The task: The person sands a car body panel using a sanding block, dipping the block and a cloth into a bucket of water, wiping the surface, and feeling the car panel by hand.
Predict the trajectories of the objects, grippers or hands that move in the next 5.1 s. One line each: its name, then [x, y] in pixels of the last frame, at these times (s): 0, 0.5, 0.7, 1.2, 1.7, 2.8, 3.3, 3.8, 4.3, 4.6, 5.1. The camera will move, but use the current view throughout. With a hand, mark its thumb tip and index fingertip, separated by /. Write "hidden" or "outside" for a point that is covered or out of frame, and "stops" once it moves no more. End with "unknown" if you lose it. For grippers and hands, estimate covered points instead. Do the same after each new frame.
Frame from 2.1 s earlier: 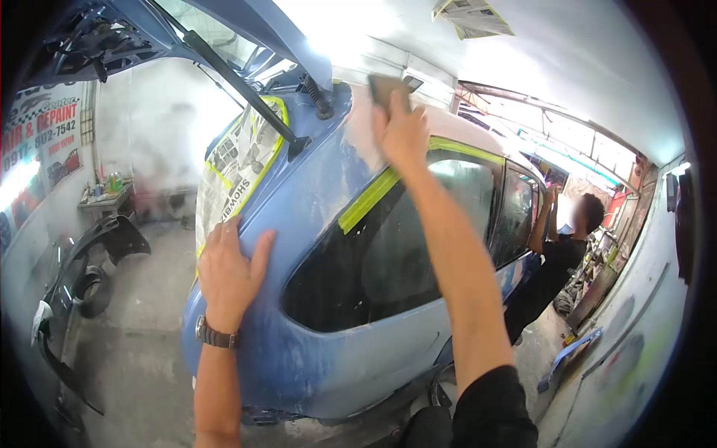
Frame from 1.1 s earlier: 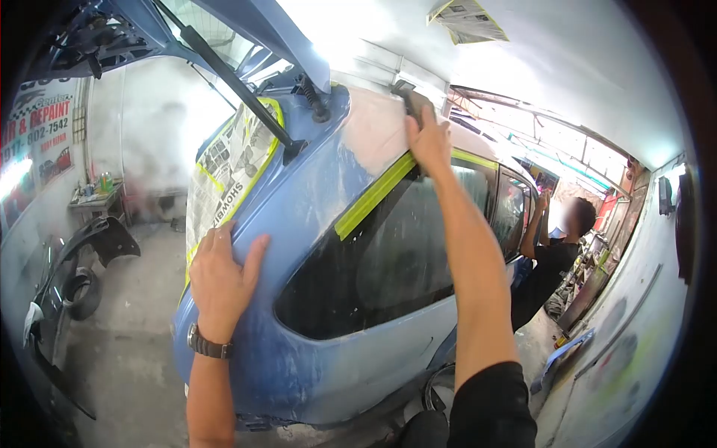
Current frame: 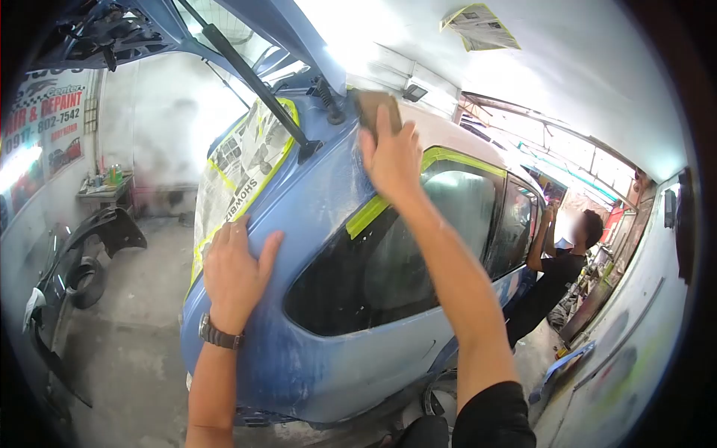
sanding block wrapped in sandpaper: [380, 123] [394, 95] [381, 133] [387, 117] [402, 97] [386, 118] [406, 110] [417, 124] [388, 147] [399, 106] [380, 132]
right hand: [368, 126]/[389, 105] [378, 104]/[396, 87] [369, 138]/[388, 116] [376, 127]/[396, 107] [383, 101]/[408, 91] [373, 131]/[391, 106] [388, 121]/[407, 101] [398, 139]/[419, 119] [378, 154]/[398, 127] [380, 119]/[400, 98] [366, 141]/[386, 114]

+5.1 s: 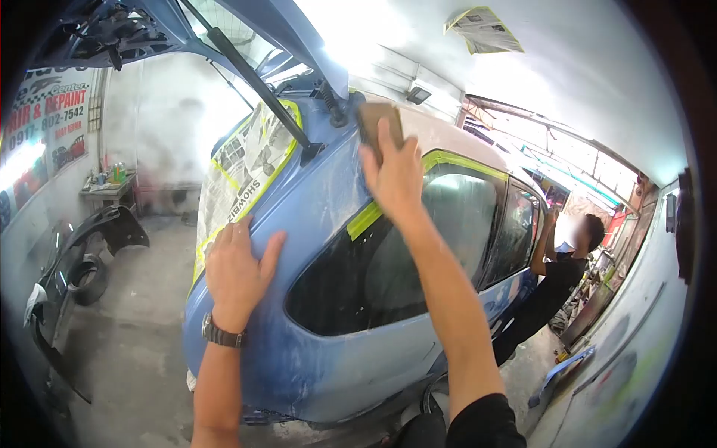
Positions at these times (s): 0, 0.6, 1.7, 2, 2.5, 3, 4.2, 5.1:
sanding block wrapped in sandpaper: [382, 134] [390, 103] [388, 156] [410, 133] [373, 151] [383, 110] [371, 407] [403, 396]
left hand: [279, 236]/[248, 220] [279, 234]/[249, 219] [281, 234]/[252, 217] [280, 234]/[250, 218] [280, 234]/[250, 218] [281, 235]/[251, 218] [335, 251]/[343, 195] [432, 177]/[431, 133]
right hand: [368, 143]/[388, 117] [377, 119]/[395, 95] [380, 168]/[403, 136] [394, 145]/[416, 130] [362, 160]/[383, 130] [371, 121]/[388, 102] [375, 400]/[367, 390] [410, 385]/[391, 385]

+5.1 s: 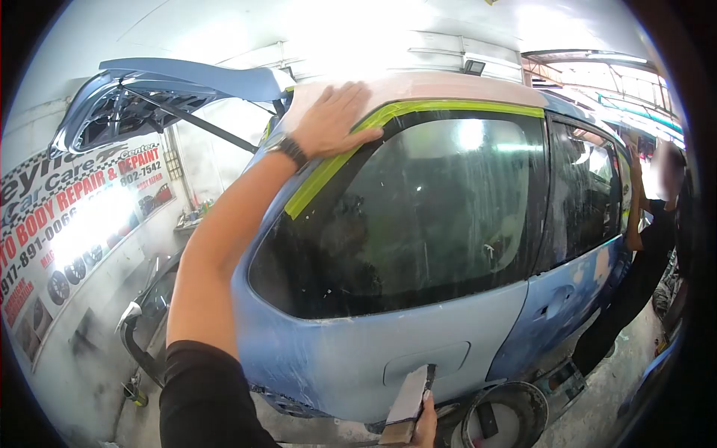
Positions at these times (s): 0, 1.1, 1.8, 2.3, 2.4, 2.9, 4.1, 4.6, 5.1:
sanding block wrapped in sandpaper: [409, 405] [399, 410] [420, 402] [431, 393] [428, 394] [406, 411] [433, 393] [416, 413] [455, 413]
left hand: [377, 134]/[365, 89] [348, 105]/[326, 80] [348, 136]/[342, 93] [458, 123]/[453, 85] [436, 125]/[433, 83] [328, 177]/[327, 119] [460, 114]/[446, 79] [335, 123]/[317, 88] [284, 249]/[278, 187]
right hand: [418, 393]/[401, 389] [410, 400]/[392, 401] [421, 406]/[425, 392] [438, 395]/[437, 387] [435, 395]/[431, 388] [415, 402]/[403, 401] [427, 407]/[441, 390] [422, 413]/[420, 405] [484, 405]/[468, 396]

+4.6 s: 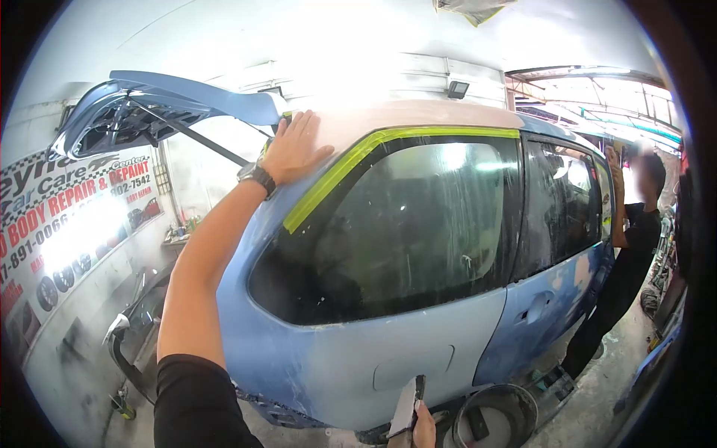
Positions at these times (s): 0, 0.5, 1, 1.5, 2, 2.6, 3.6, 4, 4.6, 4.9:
sanding block wrapped in sandpaper: [407, 412] [444, 410] [504, 430] [502, 429] [500, 429] [298, 154] [300, 136] [296, 144] [325, 117] [305, 126]
left hand: [330, 149]/[313, 115] [284, 260]/[280, 204] unknown
right hand: [413, 411]/[410, 405] [471, 400]/[455, 393] [499, 415]/[506, 411] [465, 432]/[479, 423] [492, 428]/[504, 426] [282, 164]/[305, 130] [287, 148]/[309, 124] [284, 154]/[304, 131] [313, 127]/[329, 101] [291, 135]/[310, 111]

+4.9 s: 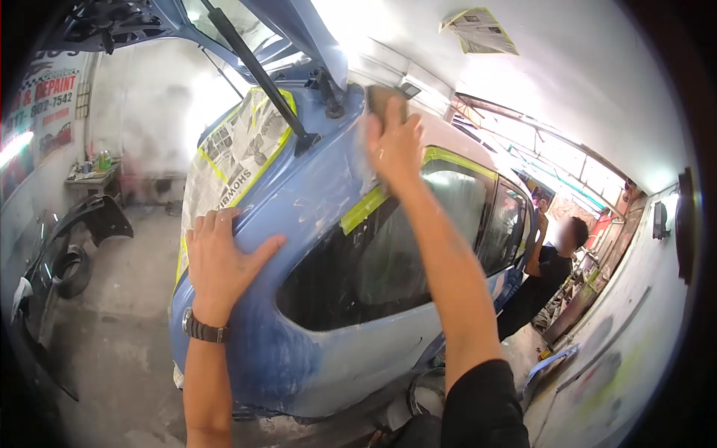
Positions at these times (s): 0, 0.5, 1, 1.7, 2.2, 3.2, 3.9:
sanding block wrapped in sandpaper: [388, 115] [397, 111] [365, 140] [381, 121] [377, 115] [387, 125] [397, 106]
right hand: [371, 118]/[396, 101] [377, 118]/[402, 99] [354, 139]/[380, 117] [361, 127]/[390, 109] [364, 115]/[392, 100] [370, 135]/[395, 112] [375, 114]/[398, 96]

